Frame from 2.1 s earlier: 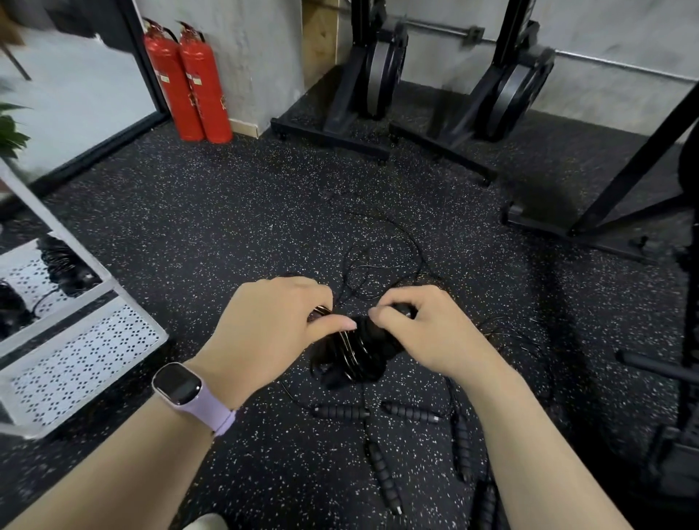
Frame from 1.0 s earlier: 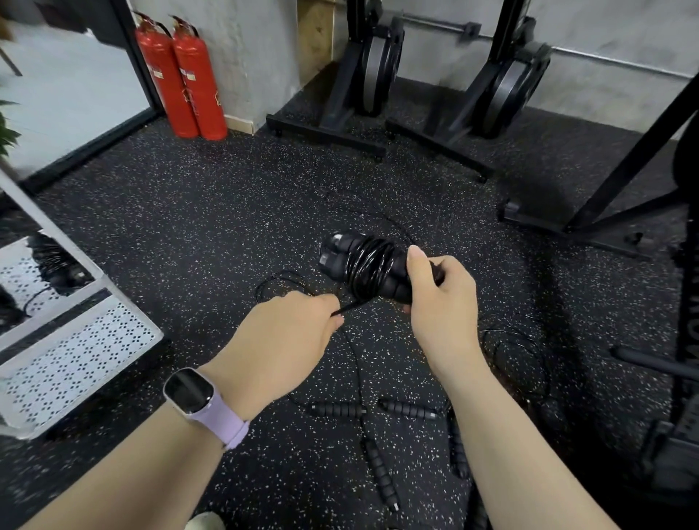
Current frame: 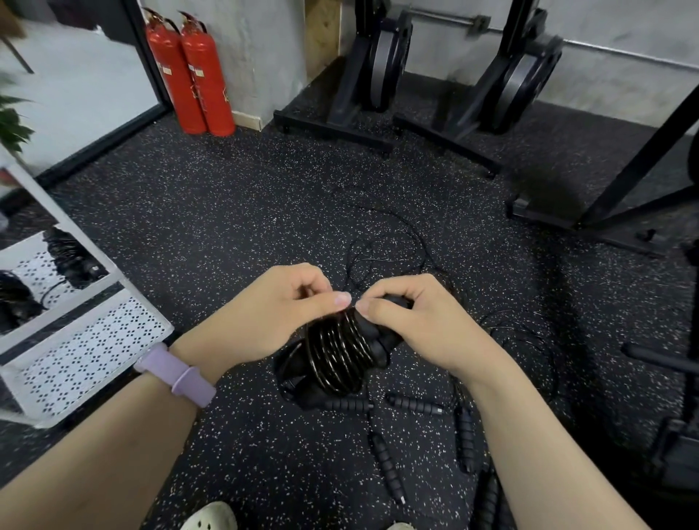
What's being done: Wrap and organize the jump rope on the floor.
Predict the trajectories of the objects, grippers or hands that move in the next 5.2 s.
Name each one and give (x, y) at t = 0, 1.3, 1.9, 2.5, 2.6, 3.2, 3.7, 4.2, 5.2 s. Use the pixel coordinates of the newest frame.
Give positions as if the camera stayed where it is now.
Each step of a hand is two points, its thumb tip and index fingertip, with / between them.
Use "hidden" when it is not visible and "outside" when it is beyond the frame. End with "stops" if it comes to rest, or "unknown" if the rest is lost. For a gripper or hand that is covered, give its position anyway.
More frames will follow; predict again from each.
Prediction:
black jump rope with foam handles: (336, 352) (333, 360) (340, 299) (347, 293) (349, 306) (323, 273) (339, 271) (359, 282) (362, 277)
left hand: (349, 296)/(334, 312) (334, 244)/(330, 278) (270, 202)/(284, 229) (326, 217)/(343, 254) (342, 224)/(348, 262) (295, 220)/(283, 250) (309, 230)/(294, 250) (316, 250)/(321, 285) (289, 228)/(308, 248)
right hand: (354, 303)/(354, 320) (346, 283)/(375, 331) (288, 327)/(314, 281) (321, 314)/(314, 264) (333, 316)/(306, 286) (342, 269)/(318, 272) (327, 324)/(331, 295) (354, 320)/(375, 279) (356, 312)/(377, 273)

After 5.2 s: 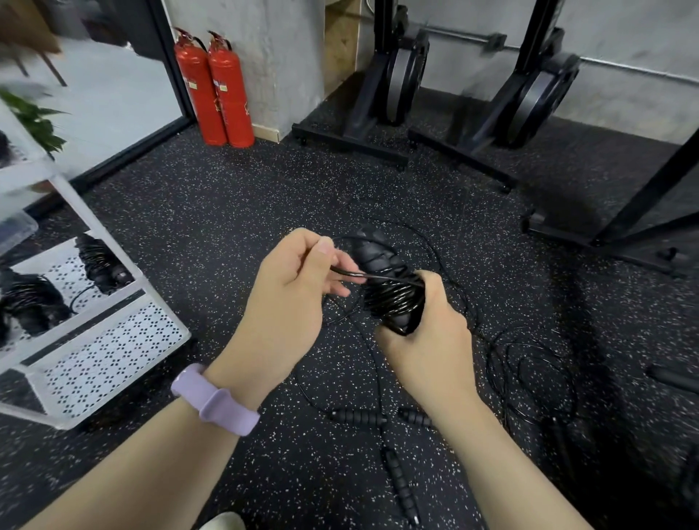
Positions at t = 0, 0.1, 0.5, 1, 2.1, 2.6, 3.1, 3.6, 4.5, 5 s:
black jump rope with foam handles: (391, 293) (396, 294) (380, 316) (332, 359) (404, 295) (401, 298) (366, 317) (367, 324) (386, 331) (385, 331)
left hand: (322, 244)/(341, 264) (349, 258)/(367, 282) (369, 247)/(380, 274) (329, 272)/(298, 214) (367, 251)/(383, 279) (343, 240)/(355, 274) (315, 224)/(313, 268) (318, 245)/(325, 275) (338, 263)/(355, 281) (342, 255)/(355, 280)
right hand: (381, 327)/(404, 289) (384, 326)/(408, 290) (381, 342)/(400, 279) (349, 377)/(354, 299) (390, 335)/(406, 316) (388, 377)/(380, 336) (366, 398)/(339, 367) (379, 403)/(376, 373) (396, 392)/(390, 364) (388, 396)/(375, 360)

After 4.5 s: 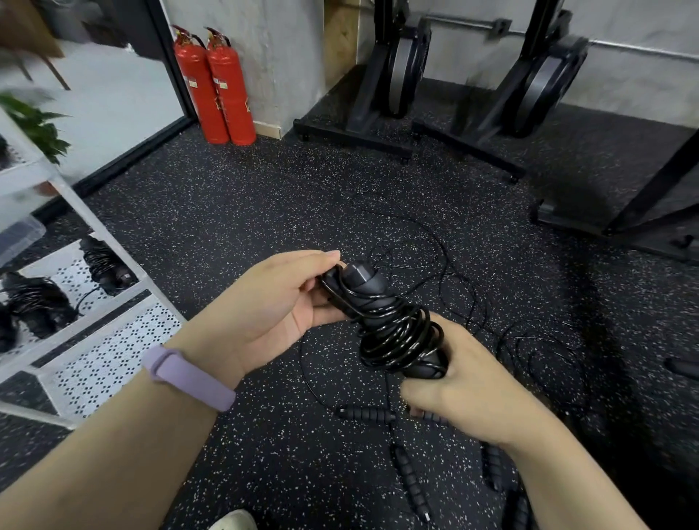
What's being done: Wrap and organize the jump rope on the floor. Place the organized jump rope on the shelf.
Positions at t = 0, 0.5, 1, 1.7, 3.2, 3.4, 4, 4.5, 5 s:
black jump rope with foam handles: (391, 328) (393, 327) (370, 313) (232, 277) outside outside (51, 380) (60, 379) (82, 369)
left hand: (340, 259)/(359, 277) (344, 250)/(359, 275) (342, 241)/(390, 260) (244, 228)/(304, 241) (58, 346)/(38, 353) (67, 368)/(58, 369) (110, 405)/(106, 404) (90, 385)/(88, 388) (103, 396)/(95, 384)
right hand: (403, 391)/(397, 362) (395, 396)/(381, 358) (382, 400)/(381, 370) (285, 337)/(297, 298) (47, 347)/(50, 310) (57, 361)/(62, 334) (119, 402)/(116, 383) (119, 393)/(110, 383) (138, 375)/(126, 367)

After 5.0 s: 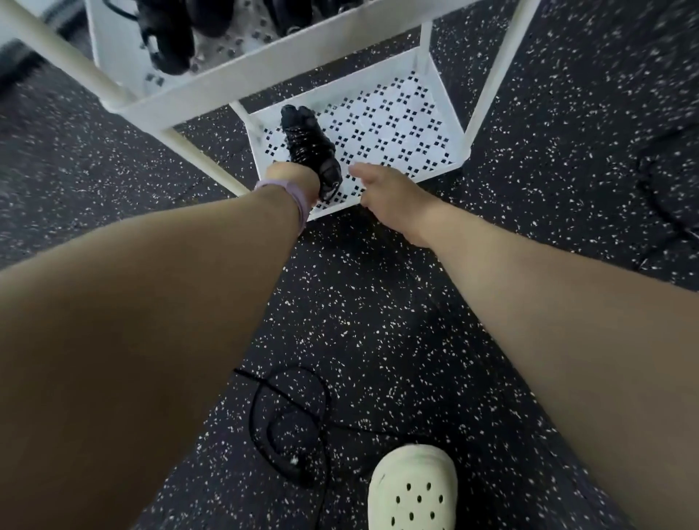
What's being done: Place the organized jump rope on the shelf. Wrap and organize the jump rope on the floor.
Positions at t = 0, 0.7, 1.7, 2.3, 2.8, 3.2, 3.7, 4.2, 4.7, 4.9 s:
black jump rope with foam handles: (311, 148) (336, 162) stops
black jump rope with foam handles: (668, 202) (668, 202) (681, 455) outside outside hidden hidden hidden hidden hidden
left hand: (312, 196)/(305, 172) (412, 157)/(373, 131) (690, 463)/outside outside unknown
right hand: (373, 194)/(355, 170) (655, 269)/(596, 222) outside outside unknown

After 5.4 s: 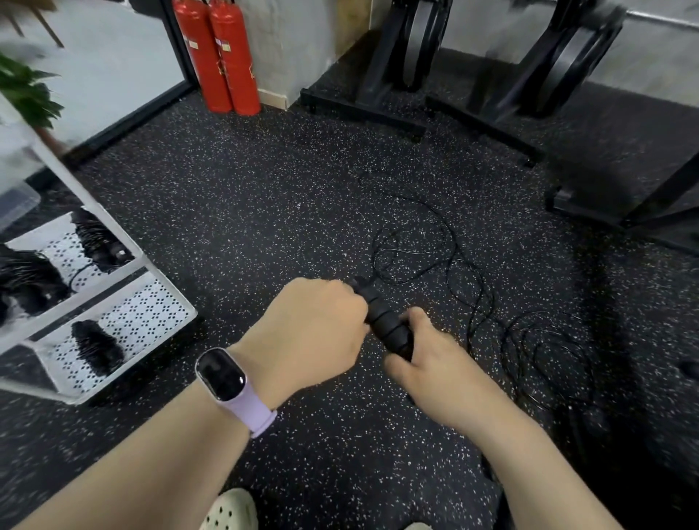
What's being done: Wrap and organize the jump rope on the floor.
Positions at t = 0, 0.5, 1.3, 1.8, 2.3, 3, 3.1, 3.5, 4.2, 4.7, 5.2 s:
black jump rope with foam handles: (384, 319) (368, 373) (452, 283) (414, 360) (420, 332) (465, 277) (481, 280) (422, 338) (437, 321) (494, 288) (403, 386)
left hand: (371, 316)/(353, 320) (376, 294)/(375, 321) (377, 266)/(331, 303) (406, 302)/(396, 307) (405, 286)/(427, 299) (393, 282)/(352, 319) (388, 285)/(345, 319) (419, 303)/(385, 306) (377, 319)/(384, 318) (410, 291)/(365, 323) (426, 326)/(390, 338)
right hand: (385, 356)/(395, 333) (399, 415)/(391, 408) (441, 306)/(455, 303) (417, 323)/(439, 373) (456, 308)/(436, 358) (501, 278)/(464, 286) (518, 278)/(485, 291) (427, 311)/(441, 341) (470, 305)/(451, 337) (526, 279)/(493, 300) (412, 358)/(425, 380)

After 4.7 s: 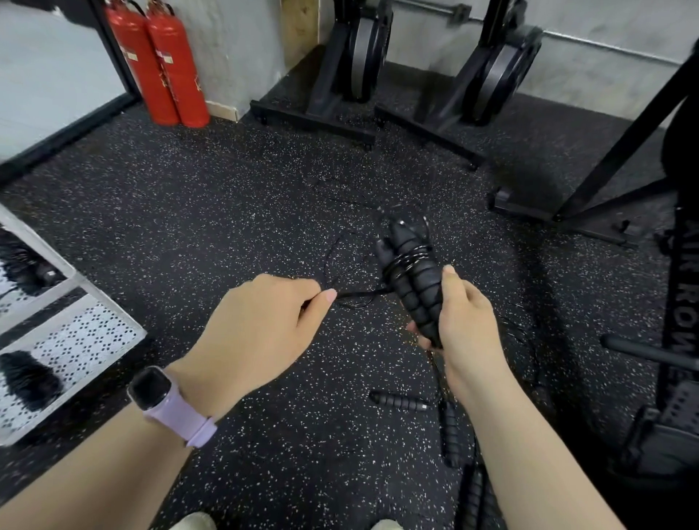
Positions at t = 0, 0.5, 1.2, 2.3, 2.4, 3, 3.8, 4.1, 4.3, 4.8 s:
black jump rope with foam handles: (414, 279) (336, 378) (374, 273) (346, 388) (365, 327) (398, 306) (393, 285) (385, 271) (387, 276) (376, 302)
left hand: (335, 286)/(294, 320) (351, 318)/(322, 334) (323, 283)/(315, 314) (348, 290)/(303, 326) (334, 317)/(310, 326) (340, 307)/(313, 319) (348, 287)/(339, 323) (342, 301)/(319, 313) (335, 306)/(312, 316) (353, 326)/(317, 332)
right hand: (445, 269)/(421, 291) (345, 351)/(359, 370) (401, 262)/(368, 281) (366, 335)/(383, 364) (390, 307)/(384, 338) (431, 288)/(429, 319) (402, 282)/(363, 311) (427, 253)/(374, 275) (428, 261)/(389, 283) (412, 271)/(405, 318)

